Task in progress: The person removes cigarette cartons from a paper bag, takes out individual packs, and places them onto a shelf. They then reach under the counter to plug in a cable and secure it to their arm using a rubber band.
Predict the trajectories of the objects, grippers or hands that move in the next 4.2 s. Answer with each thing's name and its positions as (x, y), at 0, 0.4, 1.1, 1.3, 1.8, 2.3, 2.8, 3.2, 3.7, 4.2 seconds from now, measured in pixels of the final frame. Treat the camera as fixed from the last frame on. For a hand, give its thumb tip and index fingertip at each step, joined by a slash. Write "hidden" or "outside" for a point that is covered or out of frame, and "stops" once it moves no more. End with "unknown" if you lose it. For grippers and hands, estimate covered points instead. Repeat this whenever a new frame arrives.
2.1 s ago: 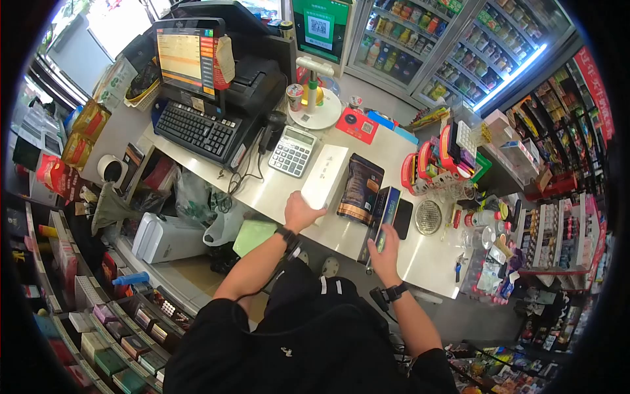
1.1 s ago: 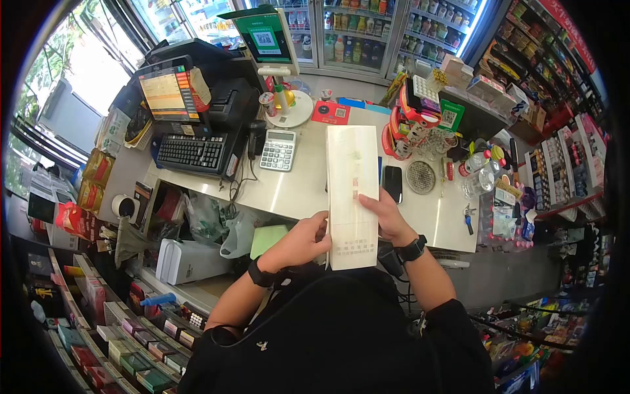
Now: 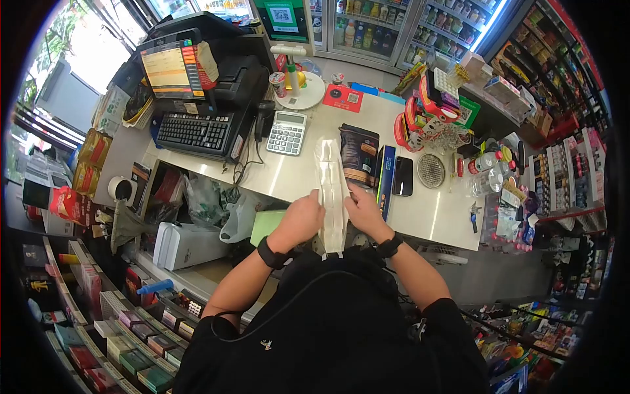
white cigarette carton: (332, 197) (312, 183) (315, 170) stops
blue cigarette carton: (385, 183) (384, 181) (366, 183) (355, 194) (350, 203) (353, 192) (337, 172) (339, 169) stops
dark snack pouch: (359, 156) (359, 156) (359, 156) (359, 156) (359, 156) (359, 156) (374, 135) (374, 133) (379, 128) (377, 139)
left hand: (319, 207)/(314, 201) (306, 188)/(302, 184) (342, 196)/(343, 182) (338, 206)/(334, 191) (320, 215)/(331, 203) (360, 220)/(345, 191) (337, 201)/(318, 184) (338, 206)/(319, 188) (342, 204)/(327, 189) (344, 198)/(327, 183)
right hand: (343, 199)/(342, 181) (372, 193)/(392, 175) (380, 206)/(374, 186) (361, 202)/(359, 189) (367, 199)/(356, 195) (347, 208)/(366, 178) (356, 174)/(352, 171) (352, 183)/(345, 159) (369, 175)/(370, 164) (383, 182)/(379, 177)

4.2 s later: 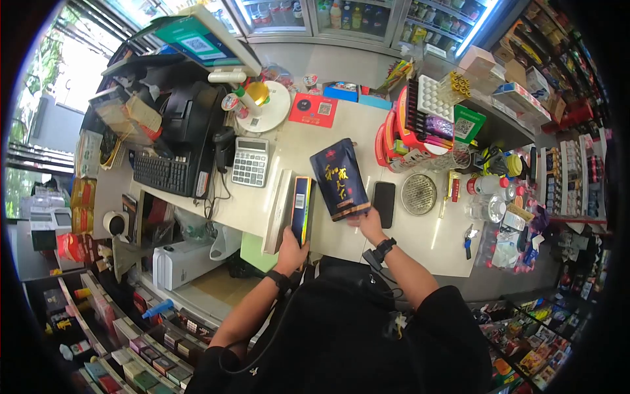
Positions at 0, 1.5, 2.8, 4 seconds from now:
blue cigarette carton: (300, 214) (271, 238) hidden hidden
dark snack pouch: (340, 179) (261, 279) (261, 279) hidden
pair of blue cigarette packs: hidden (276, 222) (214, 349) outside
left hand: (307, 242)/(289, 226) (271, 290)/(266, 285) (215, 352)/(212, 334) outside/(250, 393)
right hand: (356, 216)/(352, 210) (287, 220)/(272, 216) (211, 351)/(196, 344) unknown

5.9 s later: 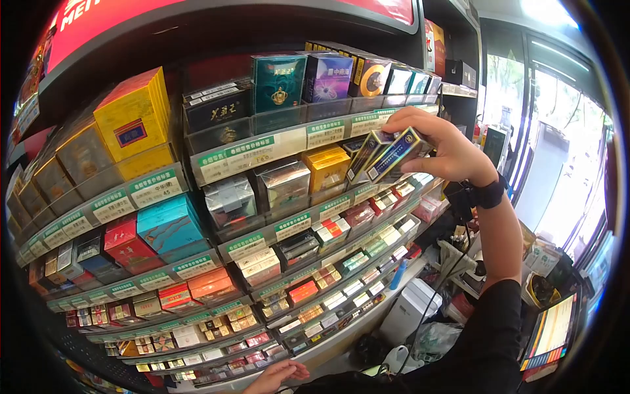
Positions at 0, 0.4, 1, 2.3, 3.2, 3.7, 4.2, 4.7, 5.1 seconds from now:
pair of blue cigarette packs: (386, 156) (381, 147) (383, 151) (379, 156) (364, 150) (364, 158) stops
left hand: (294, 366)/(305, 367) (284, 361)/(291, 362) (291, 358)/(299, 362) unknown
right hand: (406, 172)/(388, 131) (396, 161)/(378, 127) (402, 162)/(388, 134) (387, 169)/(380, 143) (372, 163)/(369, 130) (417, 323)/(419, 318) outside outside outside

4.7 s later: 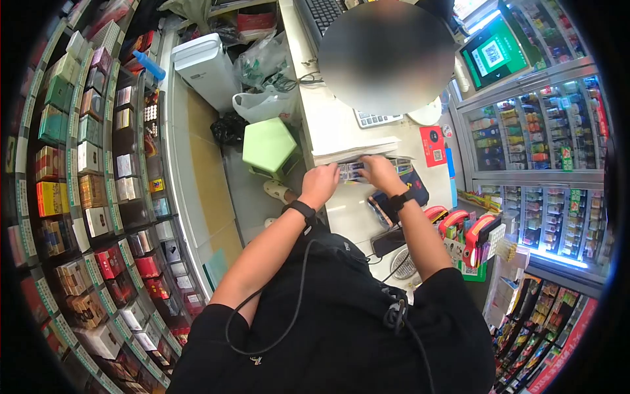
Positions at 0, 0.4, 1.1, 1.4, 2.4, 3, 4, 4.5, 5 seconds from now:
stack of blue cigarette packs: (351, 171) (339, 176) (286, 174) (210, 210) (181, 187) (162, 208) (65, 187) hidden hidden
left hand: (339, 173)/(333, 170) (338, 182)/(331, 165) (278, 207)/(268, 188) (191, 241)/(170, 209) (179, 201)/(151, 181) (160, 205)/(144, 178) (113, 247)/(111, 214) (134, 233)/(137, 218) (143, 235)/(140, 224)
right hand: (360, 171)/(362, 162) (345, 182)/(343, 165) (300, 165)/(296, 152) (227, 198)/(223, 191) (145, 177)/(146, 172) (159, 205)/(125, 209) (52, 180)/(26, 201) unknown

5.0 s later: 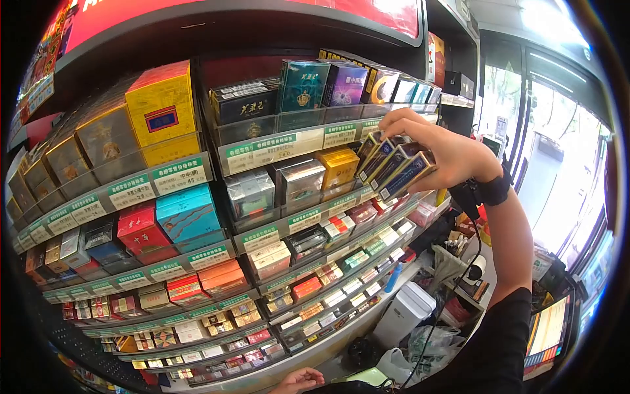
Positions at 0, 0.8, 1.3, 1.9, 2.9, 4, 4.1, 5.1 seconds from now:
stack of blue cigarette packs: (396, 165) (390, 158) (384, 165) (376, 160) (375, 160) hidden hidden hidden
left hand: (317, 382)/(321, 377) (310, 381)/(317, 378) (310, 381)/(318, 379) (304, 385)/(310, 382) (304, 393)/(309, 392) outside outside outside
right hand: (410, 186)/(386, 136) (406, 178)/(382, 129) (403, 182)/(383, 144) (390, 173)/(375, 138) (423, 337)/(423, 333) outside outside outside

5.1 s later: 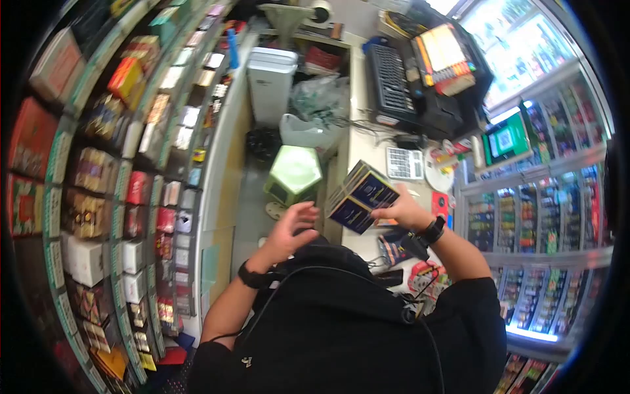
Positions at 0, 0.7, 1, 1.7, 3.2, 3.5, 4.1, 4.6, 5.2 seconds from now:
stack of blue cigarette packs: (361, 197) (219, 197) (246, 202) (223, 179) (216, 163) (214, 154) (160, 82) (162, 112) (180, 111)
left hand: (316, 232)/(312, 204) (185, 209)/(210, 168) (223, 209)/(243, 176) (245, 210)/(216, 171) (231, 174)/(210, 150) (229, 162)/(206, 141) (182, 108)/(153, 81) (183, 110)/(149, 80) (204, 109)/(174, 82)
right hand: (371, 213)/(370, 196) (260, 190)/(235, 147) (269, 187)/(190, 179) (249, 158)/(198, 160) unknown

